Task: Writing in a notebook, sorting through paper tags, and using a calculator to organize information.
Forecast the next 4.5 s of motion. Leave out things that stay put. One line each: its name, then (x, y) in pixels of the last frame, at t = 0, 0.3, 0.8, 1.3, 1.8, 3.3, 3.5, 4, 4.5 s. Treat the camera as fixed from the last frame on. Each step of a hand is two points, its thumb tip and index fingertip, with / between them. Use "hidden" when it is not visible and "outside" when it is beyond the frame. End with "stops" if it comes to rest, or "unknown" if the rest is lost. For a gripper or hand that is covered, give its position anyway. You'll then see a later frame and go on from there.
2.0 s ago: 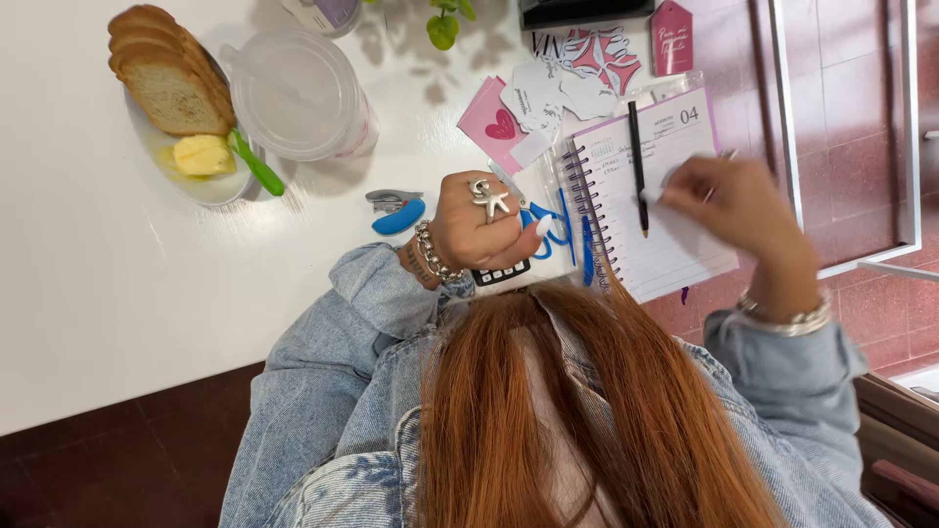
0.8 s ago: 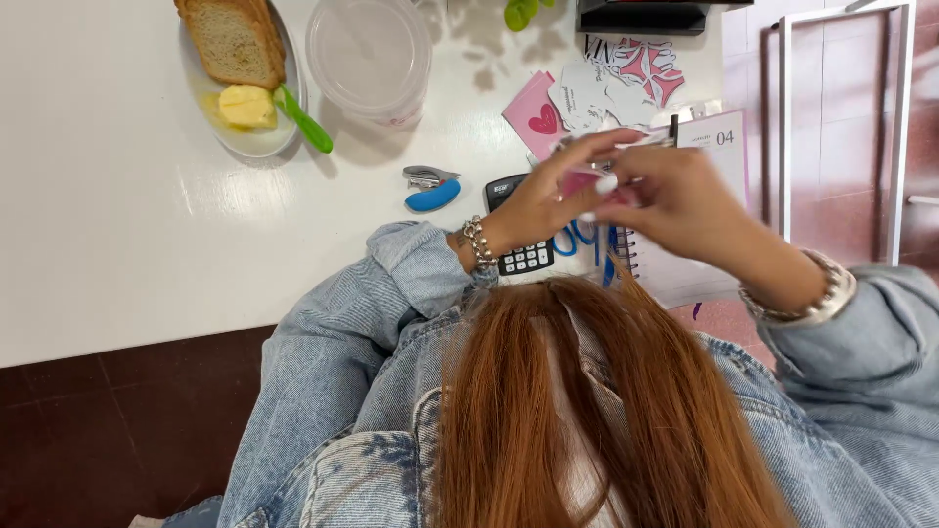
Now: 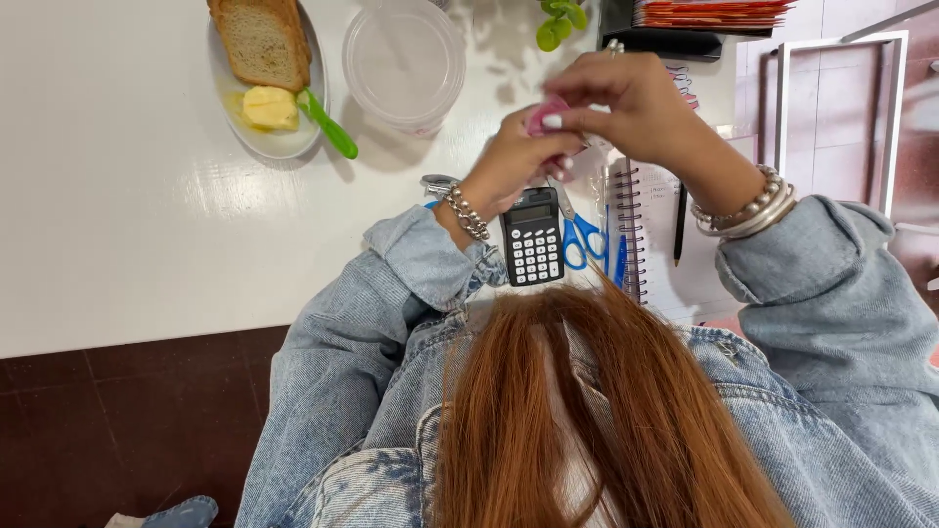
dark pink gift tags: (546, 117) (543, 117) (541, 117) (548, 123) (520, 64) (528, 73) stops
pink heart cards: (563, 135) (563, 135) (563, 135) (563, 135) (563, 135) (554, 138) (554, 141) (571, 133) (588, 170)
left hand: (582, 146)/(580, 126) (575, 114)/(571, 120) (572, 120)/(564, 117) (581, 149)/(580, 136) (611, 197)/(606, 205) (531, 281)/(580, 230) (522, 286)/(552, 229) (544, 222)/(541, 147) (577, 153)/(621, 156)
right hand: (552, 121)/(542, 87) (641, 76)/(648, 68) outside (554, 128)/(547, 98) (530, 36)/(523, 36) (561, 149)/(562, 68) (561, 153)/(561, 85) (561, 141)/(571, 84) (592, 171)/(600, 107)

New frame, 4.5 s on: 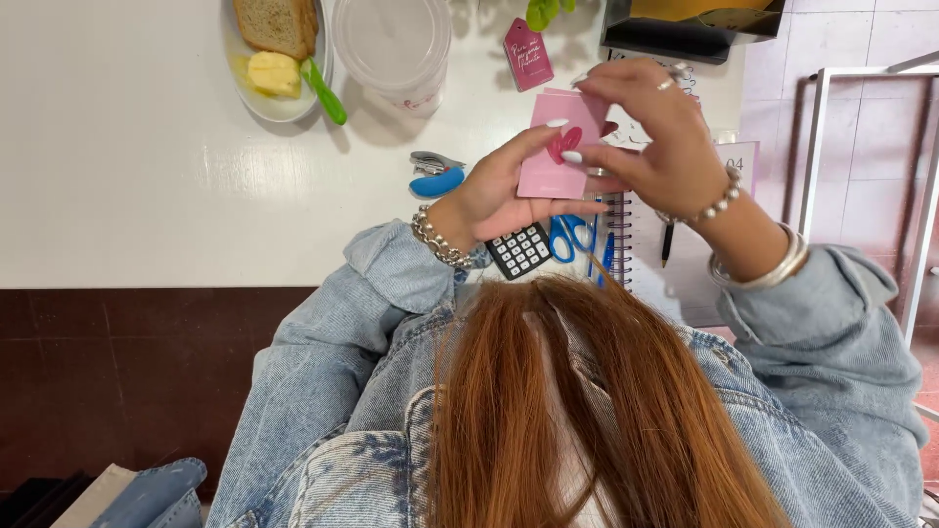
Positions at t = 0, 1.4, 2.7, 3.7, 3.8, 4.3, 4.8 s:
pink heart cards: (560, 144) (591, 154) (614, 173) (609, 164) (604, 161) (567, 190) (519, 192)
left hand: (557, 131)/(605, 140) (563, 144)/(585, 132) (578, 172)/(606, 168) (557, 154)/(597, 159) (556, 154)/(602, 150) (570, 189)/(585, 184) (543, 187)/(548, 175)
right hand: (572, 151)/(584, 86) (596, 207)/(643, 95) (617, 184)/(620, 176) (615, 173)/(622, 164) (613, 167)/(623, 157) (551, 249)/(603, 127) (523, 241)/(502, 151)

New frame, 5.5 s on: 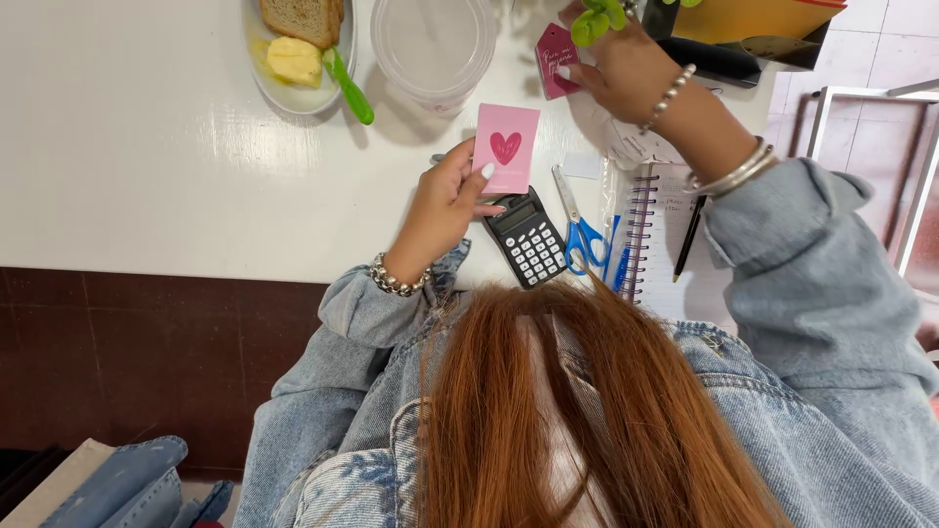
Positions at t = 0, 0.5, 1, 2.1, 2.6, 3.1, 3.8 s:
dark pink gift tags: (558, 62) (550, 72) (579, 37) (560, 40) (564, 48) stops
pink heart cards: (505, 148) (511, 139) (541, 98) (559, 81) stops
left hand: (485, 174)/(492, 137) (492, 164)/(516, 150) (530, 132)/(549, 101) (528, 110)/(541, 69) (537, 114)/(538, 75) (565, 195)/(540, 162) (541, 216)/(529, 173)
right hand: (568, 68)/(567, 24) (564, 90)/(578, 80) (588, 56)/(611, 8) (603, 40)/(581, 21) (622, 57)/(616, 57) (691, 133)/(693, 120) (595, 172)/(594, 160)

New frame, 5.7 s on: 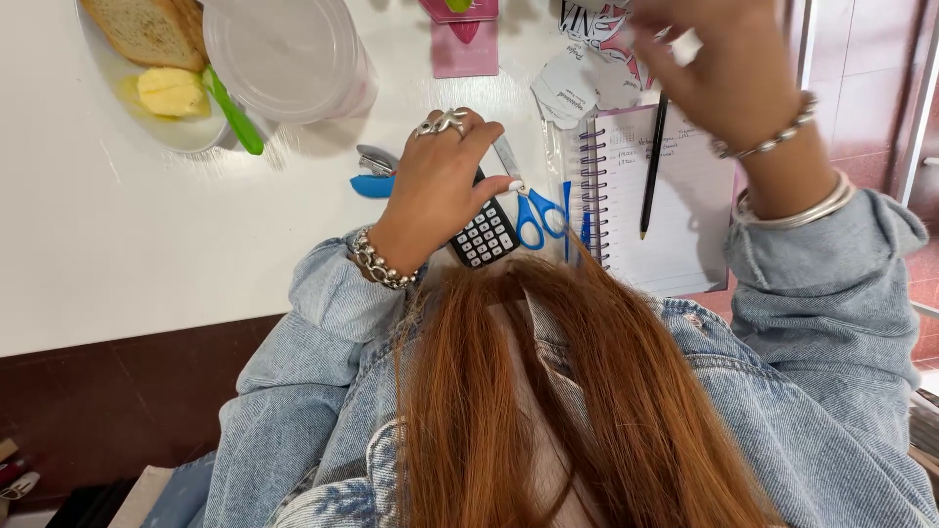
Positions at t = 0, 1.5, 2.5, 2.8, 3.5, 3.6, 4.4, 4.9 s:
stack of pink bag-shaped stickers: (566, 88) (534, 134) (553, 160) (553, 145) (563, 169) (556, 178) (627, 221) (633, 202)
left hand: (511, 182)/(496, 135) (509, 119)/(552, 105) (556, 173)/(573, 153) (525, 138)/(562, 127) (551, 182)/(572, 154) (560, 179)/(590, 161) (633, 230)/(642, 211) (638, 221)/(646, 201)
right hand: (615, 64)/(615, 41) (515, 179)/(547, 95) (563, 184)/(570, 195) (594, 172)/(583, 186) (581, 183)/(585, 196) (585, 189)/(584, 199) (696, 235)/(698, 259) (674, 231)/(673, 238)

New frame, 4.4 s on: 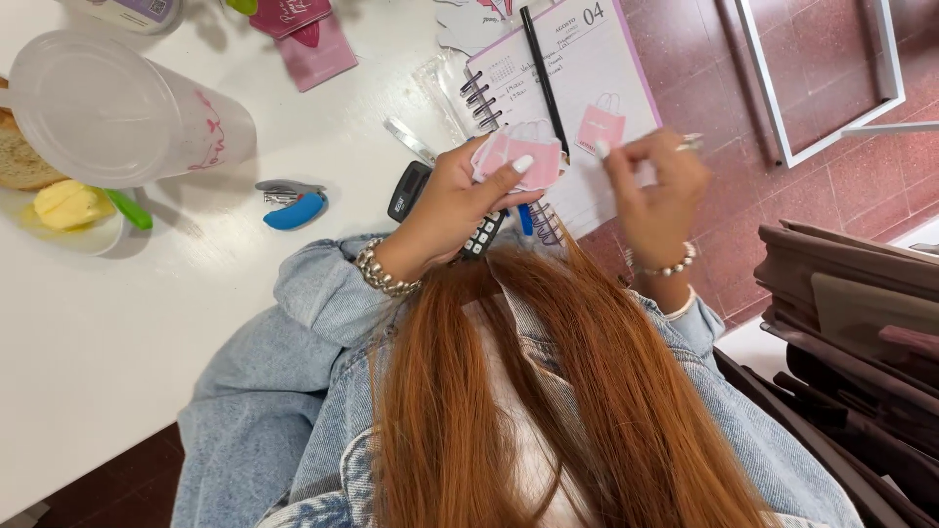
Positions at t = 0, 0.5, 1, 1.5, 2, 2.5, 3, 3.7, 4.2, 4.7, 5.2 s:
stack of pink bag-shaped stickers: (519, 157) (518, 136) (502, 144) (480, 136) (494, 129) (506, 144) (499, 137) (521, 159) (518, 162) (515, 161) (524, 157)
pink bag-shaped sticker: hidden hidden (545, 154) (536, 145) (617, 122) (600, 121) hidden hidden hidden hidden hidden
pink bag-shaped sticker: hidden hidden hidden hidden hidden (535, 148) (601, 122) stops
left hand: (522, 162)/(530, 140) (524, 152)/(529, 129) (515, 158)/(522, 136) (504, 142)/(504, 131) (492, 128)/(492, 122) (508, 141)/(504, 138) (466, 120)/(527, 120) (496, 147)/(533, 144) (496, 144)/(531, 146) (493, 146)/(537, 146) (493, 146)/(527, 141)
right hand: (602, 143)/(615, 166) (567, 148)/(570, 154) (555, 167)/(571, 137) (548, 157)/(557, 139) (627, 135)/(631, 160) (555, 158)/(559, 161) (606, 127)/(629, 146) (502, 191)/(532, 119) (497, 188)/(541, 120) (493, 195)/(553, 119) (502, 191)/(582, 132)

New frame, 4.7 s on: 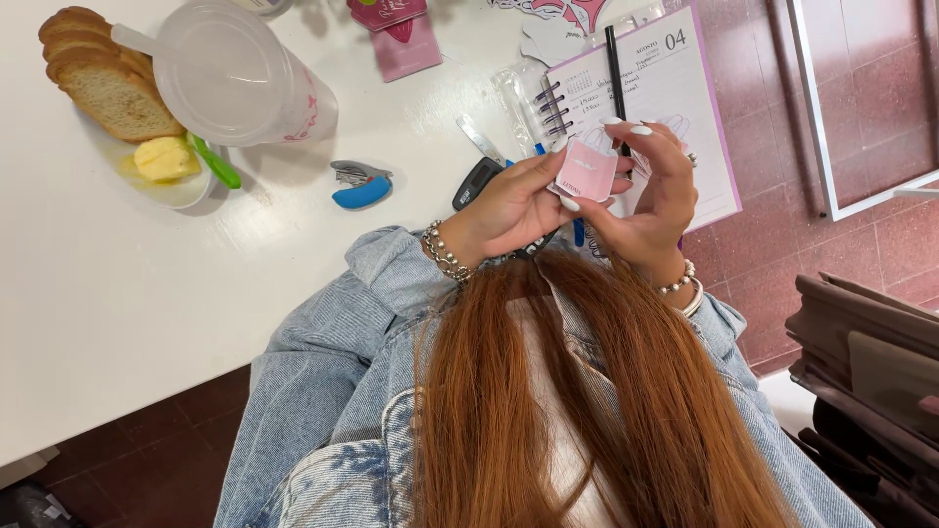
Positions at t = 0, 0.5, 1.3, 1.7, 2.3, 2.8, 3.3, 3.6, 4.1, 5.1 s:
stack of pink bag-shaped stickers: (587, 169) (593, 167) (590, 165) (592, 173) (591, 171) (584, 170) (593, 171) (591, 170) (610, 162) (584, 172)
left hand: (566, 153)/(608, 158) (562, 154)/(594, 154) (571, 157)/(610, 144) (573, 172)/(604, 156) (569, 169)/(600, 150) (556, 164)/(583, 153) (569, 150)/(594, 152) (570, 152)/(595, 153) (556, 153)/(583, 144) (572, 176)/(600, 153)
right hand: (562, 198)/(636, 132) (569, 196)/(661, 148) (656, 160)/(707, 120) (574, 207)/(630, 134) (573, 208)/(636, 135) (568, 204)/(629, 131) (572, 206)/(636, 136) (571, 205)/(627, 141) (625, 176)/(679, 136) (576, 228)/(637, 146)

